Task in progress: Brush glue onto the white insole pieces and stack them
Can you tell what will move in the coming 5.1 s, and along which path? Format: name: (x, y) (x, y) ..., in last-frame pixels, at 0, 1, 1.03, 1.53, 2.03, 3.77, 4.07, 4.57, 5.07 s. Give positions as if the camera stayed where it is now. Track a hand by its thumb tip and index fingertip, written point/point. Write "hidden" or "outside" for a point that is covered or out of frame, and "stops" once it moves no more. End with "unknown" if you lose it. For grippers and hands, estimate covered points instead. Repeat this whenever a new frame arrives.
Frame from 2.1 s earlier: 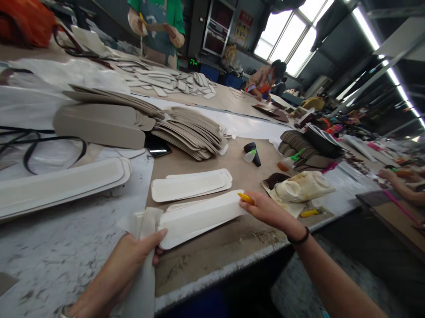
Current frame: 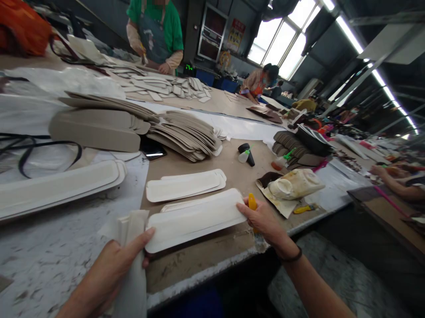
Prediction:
yellow-handled glue brush: (256, 221) (251, 225) (251, 222) (254, 212) (243, 194) (248, 227) (211, 256) (258, 238) (223, 260)
bunch of thin translucent strips: (131, 261) (130, 252) (130, 253) (128, 254) (114, 239) (145, 271) (134, 291) (138, 288) (139, 284)
white insole piece: (195, 220) (191, 221) (193, 220) (201, 204) (191, 190) (186, 186) stops
white insole piece: hidden (201, 233) (201, 233) (201, 233) (201, 233) (204, 252) (203, 258) stops
thin translucent strip: (195, 219) (190, 221) (192, 219) (202, 204) (192, 190) (186, 186) stops
left hand: (160, 226)/(146, 253) (157, 224)/(143, 247) (156, 222)/(144, 247) (153, 217)/(149, 243) (143, 213)/(136, 237) (172, 257)/(160, 296) (173, 267)/(161, 302) (177, 266)/(162, 300) (170, 266)/(162, 296)
right hand: (236, 203)/(242, 210) (236, 203)/(242, 211) (236, 202)/(242, 210) (239, 190)/(245, 199) (228, 172)/(235, 180) (257, 205)/(247, 218) (212, 242)/(216, 247) (250, 234)/(247, 238) (222, 260)/(218, 266)

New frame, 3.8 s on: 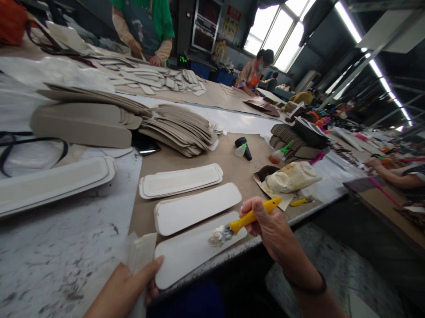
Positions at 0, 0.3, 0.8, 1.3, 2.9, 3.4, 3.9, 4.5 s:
yellow-handled glue brush: (244, 221) (207, 251) (255, 232) (219, 255) (257, 236) (194, 294) (206, 286) (204, 249)
bunch of thin translucent strips: (138, 269) (127, 290) (131, 287) (132, 283) (99, 291) (136, 311) (132, 317) outside
thin translucent strip: hidden hidden hidden hidden (110, 279) (150, 294) (172, 305) (218, 270)
left hand: (167, 254)/(155, 293) (168, 264)/(156, 300) (171, 263)/(157, 298) (164, 263)/(157, 294) (138, 265)/(142, 270) (175, 294)/(173, 296) (178, 297)/(175, 272) (156, 270)/(148, 291)
right hand: (253, 199)/(244, 212) (208, 238)/(212, 242) (246, 228)/(244, 232) (217, 256)/(214, 262) (263, 211)/(263, 227) (155, 277)/(173, 279) (183, 261)/(188, 272) (186, 261)/(203, 267)

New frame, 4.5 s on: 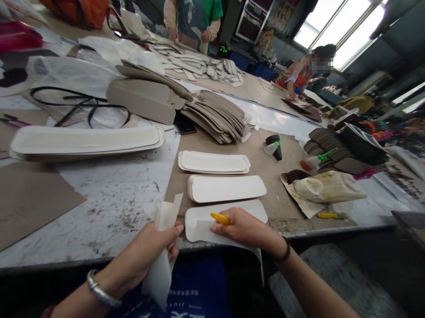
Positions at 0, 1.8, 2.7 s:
yellow-handled glue brush: (229, 223) (254, 217) (277, 227)
bunch of thin translucent strips: (163, 247) (163, 225) (163, 228)
thin translucent strip: (240, 243) (212, 224) (215, 224)
left hand: (192, 223)/(182, 238) (188, 223)/(172, 250) (187, 224)/(171, 250)
right hand: (212, 227)/(227, 236) (250, 213)/(249, 215) (260, 208)/(261, 217)

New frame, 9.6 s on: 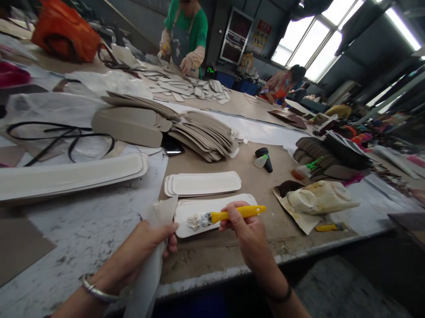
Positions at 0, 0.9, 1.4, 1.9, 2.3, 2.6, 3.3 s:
yellow-handled glue brush: (226, 216) (262, 207) (227, 236) (210, 255) (212, 266) (247, 241) (203, 210)
bunch of thin translucent strips: (154, 247) (160, 222) (166, 234) (173, 251) (165, 259) (162, 253) (157, 242)
thin translucent strip: hidden hidden hidden (197, 245) (195, 251) (209, 266) (220, 238)
left hand: (183, 224)/(177, 242) (181, 222)/(176, 234) unknown
right hand: (231, 204)/(227, 211) (260, 200)/(256, 205) (222, 236)/(217, 237) (184, 253)/(197, 261) (196, 242)/(196, 250) (227, 224)/(230, 233) (192, 215)/(198, 216)

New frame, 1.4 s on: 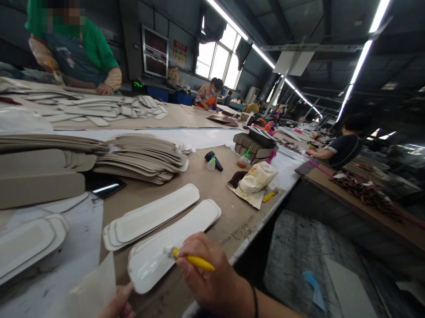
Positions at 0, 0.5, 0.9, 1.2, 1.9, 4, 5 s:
yellow-handled glue brush: (188, 258) (177, 289) (183, 298) (209, 249) (165, 241) (224, 210) (221, 237)
bunch of thin translucent strips: (118, 303) (132, 317) outside outside outside outside outside
white insole piece: (176, 245) (176, 245) (176, 245) (176, 245) (176, 245) (176, 245) (162, 257)
thin translucent strip: hidden (164, 282) (166, 287) (187, 292) (197, 260) (171, 248) (165, 255)
right hand: (182, 262)/(178, 266) (145, 310)/(164, 306) (156, 287)/(164, 293) (185, 246)/(194, 250) (152, 254)/(161, 251) (215, 209)/(216, 214) (203, 221)/(214, 228)

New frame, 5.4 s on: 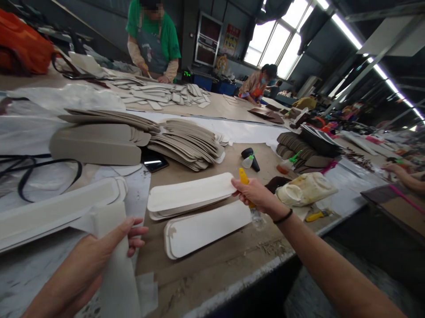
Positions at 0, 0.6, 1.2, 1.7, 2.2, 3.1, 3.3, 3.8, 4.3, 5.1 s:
yellow-handled glue brush: (251, 197) (222, 218) (209, 234) (252, 218) (234, 248) (216, 250) (219, 238) (253, 229) (174, 240) (190, 232)
bunch of thin translucent strips: (116, 252) (142, 283) (144, 295) (150, 287) (148, 288) (146, 297) (145, 299) (145, 300) (144, 302) outside
white insole piece: (209, 228) (209, 228) (209, 228) (206, 235) stops
left hand: (145, 219)/(144, 225) (180, 241)/(169, 261) (179, 251)/(171, 271) (178, 255)/(171, 281) (181, 262)/(171, 289) unknown
right hand: (229, 179)/(241, 192) (227, 200)/(217, 212) (204, 222)/(207, 227) (246, 212)/(246, 216) (226, 241)/(221, 241) (205, 243)/(204, 250) (215, 235)/(213, 241) (242, 220)/(238, 223) (167, 258)/(168, 241) (183, 236)/(180, 233)

